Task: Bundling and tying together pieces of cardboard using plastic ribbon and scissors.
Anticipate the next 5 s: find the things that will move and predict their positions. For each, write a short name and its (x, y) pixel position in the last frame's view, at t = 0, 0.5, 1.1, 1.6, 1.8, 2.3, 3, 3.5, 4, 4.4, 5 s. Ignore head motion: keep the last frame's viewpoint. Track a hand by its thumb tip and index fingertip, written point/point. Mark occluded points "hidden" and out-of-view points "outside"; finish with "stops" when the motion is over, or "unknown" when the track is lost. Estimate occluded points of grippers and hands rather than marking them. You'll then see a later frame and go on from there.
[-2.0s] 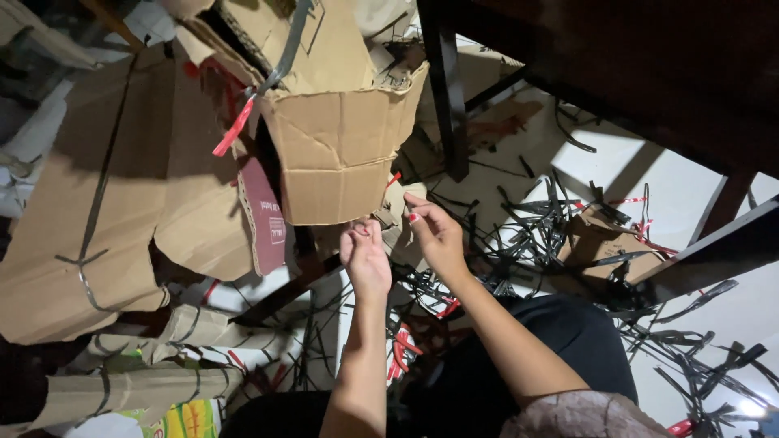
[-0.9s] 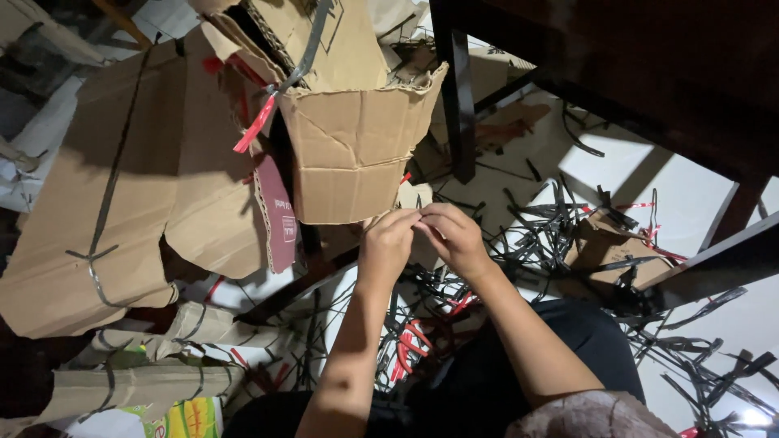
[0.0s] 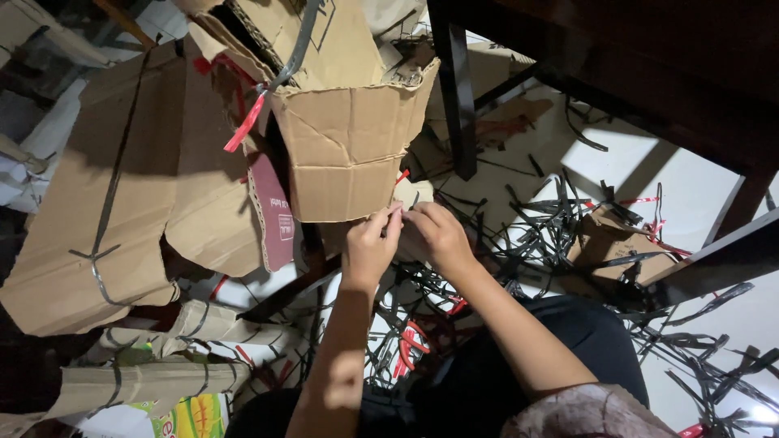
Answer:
short black plastic ribbon: (411, 206) (412, 230) (411, 212) (413, 217) (405, 215) (409, 218) (408, 214) (407, 219) (415, 216) (413, 212) (408, 219)
left hand: (403, 212)/(400, 207) (412, 241)/(406, 230) (386, 224)/(392, 224) (401, 230)/(406, 227) (394, 227)/(401, 217) (394, 237)/(395, 228) (390, 221)/(396, 218) (390, 233)/(397, 235) (412, 220)/(416, 223) (413, 226)/(408, 219) (409, 228)/(390, 218)
right hand: (407, 220)/(405, 213) (417, 228)/(417, 232) (428, 204)/(427, 204) (428, 216)/(430, 216) (434, 200)/(431, 206) (441, 196)/(440, 205) (432, 216)/(435, 227) (434, 216)/(438, 227) (422, 234)/(429, 235) (413, 225)/(418, 226) (418, 220)/(411, 220)

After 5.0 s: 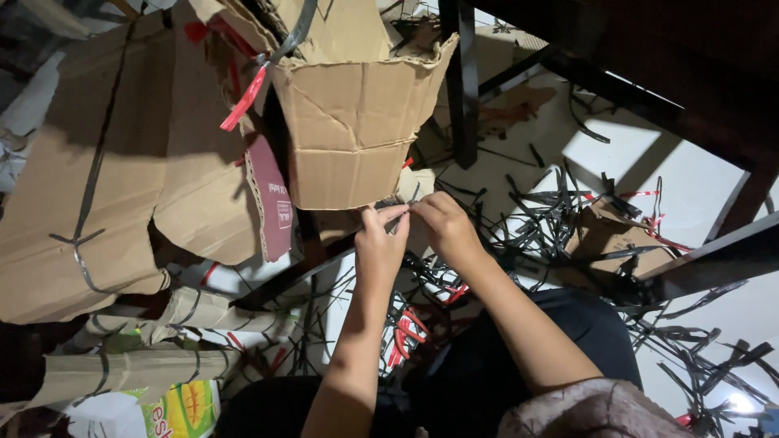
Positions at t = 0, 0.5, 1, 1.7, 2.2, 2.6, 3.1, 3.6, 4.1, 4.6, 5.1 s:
red-handled scissors: (407, 319) (407, 319) (407, 319) (407, 319) (414, 307) (433, 297) (513, 258) (512, 242) (477, 228) (469, 226) (516, 225)
short black plastic ribbon: (408, 207) (414, 206) (408, 203) (423, 196) (423, 196) (423, 196) (417, 202) (422, 201) (422, 203) (420, 205) (424, 199)
left hand: (409, 217)/(389, 205) (423, 222)/(419, 219) (395, 219)/(404, 220) (382, 299)/(386, 293) (377, 302)/(385, 297) (373, 291)/(377, 281) (413, 225)/(406, 216) (421, 216)/(417, 214) (420, 222)/(416, 214) (418, 225)/(416, 215) (426, 216)/(422, 192)
right hand: (419, 208)/(411, 209) (423, 211)/(419, 210) (435, 188)/(440, 185) (423, 213)/(421, 205) (411, 335)/(417, 320) (424, 322)/(425, 300) (527, 287)/(516, 262) (522, 273)/(512, 252) (488, 255)/(478, 242) (477, 248)/(480, 242) (523, 247)/(519, 239)

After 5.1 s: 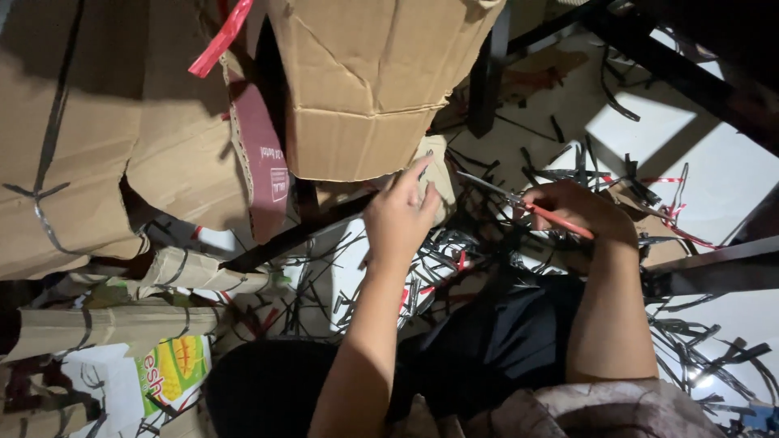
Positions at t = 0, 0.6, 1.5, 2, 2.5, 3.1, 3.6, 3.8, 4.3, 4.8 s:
red-handled scissors: (523, 203) (483, 164) (445, 153) (455, 150) (463, 157) (464, 157) (456, 149) (460, 149) (477, 181) (461, 198)
left hand: (426, 189)/(424, 162) (428, 187)/(420, 181) (425, 190)/(421, 187) (423, 186)/(419, 187) (425, 186)/(417, 184) (419, 178)/(424, 183) (414, 184)/(418, 183) (413, 186)/(418, 184) (419, 176)/(425, 177) (415, 205)/(405, 184)
right hand: (528, 228)/(525, 219) (462, 185)/(474, 172) (424, 169)/(430, 169) (432, 160)/(436, 165) (440, 163)/(446, 172) (441, 169)/(443, 174) (435, 161)/(440, 162) (438, 163)/(444, 163) (460, 198)/(470, 195) (447, 220)/(461, 186)

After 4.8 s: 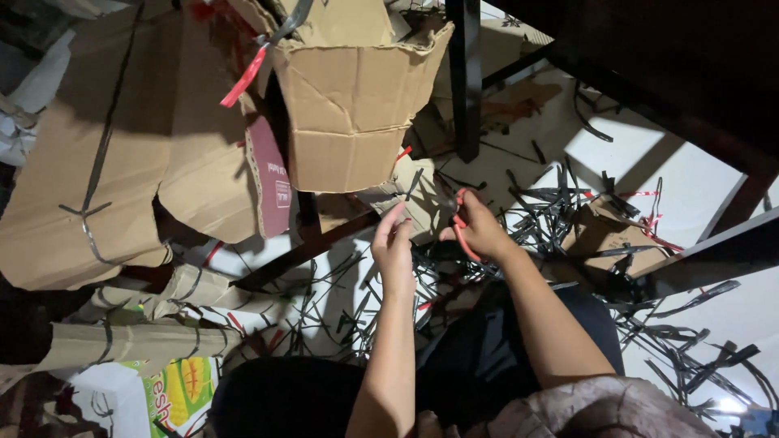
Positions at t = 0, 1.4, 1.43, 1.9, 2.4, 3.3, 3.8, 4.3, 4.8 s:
red-handled scissors: (453, 214) (458, 203) (457, 205) (478, 214) (481, 225) (458, 218) stops
left hand: (411, 220)/(402, 202) (421, 213)/(412, 188) (423, 211)/(413, 187) (426, 198)/(421, 175) (418, 198)/(423, 188) (408, 216)/(414, 210) (407, 216)/(415, 211) stops
right hand: (443, 236)/(454, 205) (447, 224)/(462, 204) (447, 224)/(462, 204) (478, 242)/(488, 218) (489, 252)/(490, 247) (461, 239)/(463, 237) (459, 240)/(463, 238) stops

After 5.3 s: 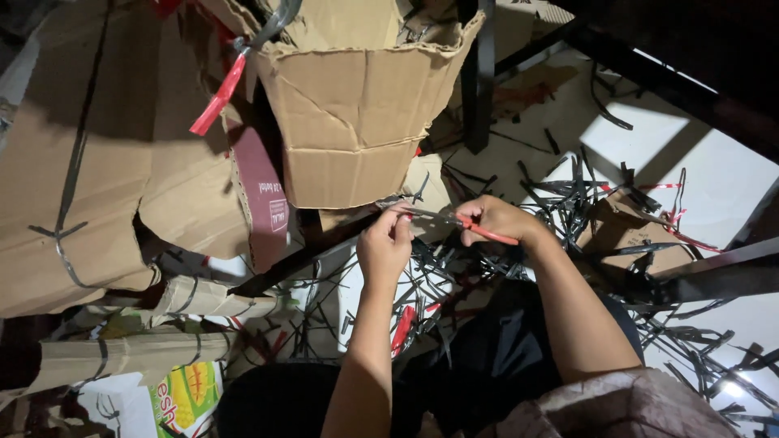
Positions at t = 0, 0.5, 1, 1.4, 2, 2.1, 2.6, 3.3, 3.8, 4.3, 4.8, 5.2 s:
red-handled scissors: (458, 221) (492, 265) (485, 264) (481, 263) (473, 261) stops
left hand: (408, 219)/(413, 214) (418, 219)/(412, 204) (418, 217)/(412, 200) (425, 207)/(418, 194) (407, 191)/(413, 222) (407, 191)/(416, 221) (411, 190)/(418, 211) (415, 203)/(422, 200) (394, 283)/(395, 274) (403, 249)/(408, 240) (420, 195)/(422, 214) (419, 190)/(421, 219)
right hand: (460, 247)/(470, 237) (494, 261)/(486, 256) (420, 190)/(421, 188) (425, 186)/(421, 189) (424, 184)/(421, 188) (423, 183)/(421, 187) (423, 184)/(421, 187) (431, 178)/(426, 180) (421, 190)/(424, 181) (427, 181)/(426, 180) (429, 189)/(428, 187) (430, 182)/(431, 180)

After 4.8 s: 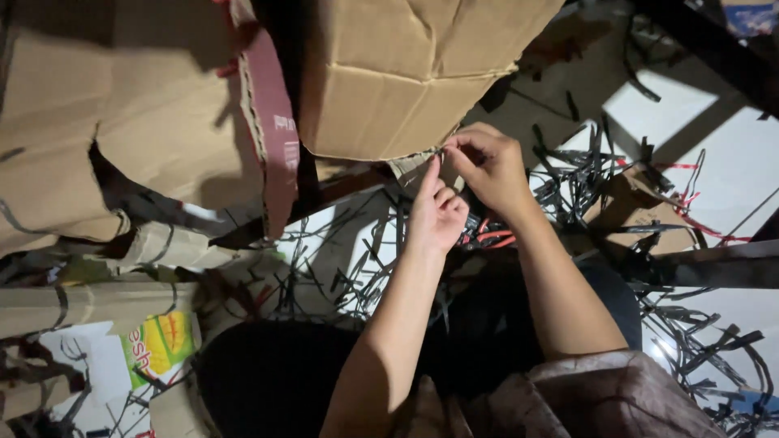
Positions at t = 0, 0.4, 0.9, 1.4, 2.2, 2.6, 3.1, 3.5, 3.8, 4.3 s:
red-handled scissors: (477, 237) (477, 237) (477, 237) (477, 237) (477, 237) (486, 214) (473, 223) (469, 242) (469, 231) (456, 262)
short black plastic ribbon: (438, 151) (443, 148) (421, 130) stops
long black plastic ribbon: hidden hidden hidden hidden hidden hidden hidden hidden (376, 199) (339, 259)
left hand: (433, 159)/(433, 181) (434, 152)/(432, 186) (369, 241)/(362, 233) (395, 225)/(390, 225) (334, 308)/(343, 302) (346, 267)/(353, 267) (383, 240)/(382, 235) (395, 189)/(394, 181) (405, 224)/(384, 216) (312, 279)/(308, 256)
right hand: (447, 153)/(447, 149) (450, 144)/(452, 142) (483, 205)/(487, 200) (428, 238)/(431, 238) (473, 227)/(481, 214) (490, 197)/(502, 187) (504, 211)/(495, 204) (502, 247)/(495, 225) (503, 242)/(495, 220) (484, 284)/(485, 274)

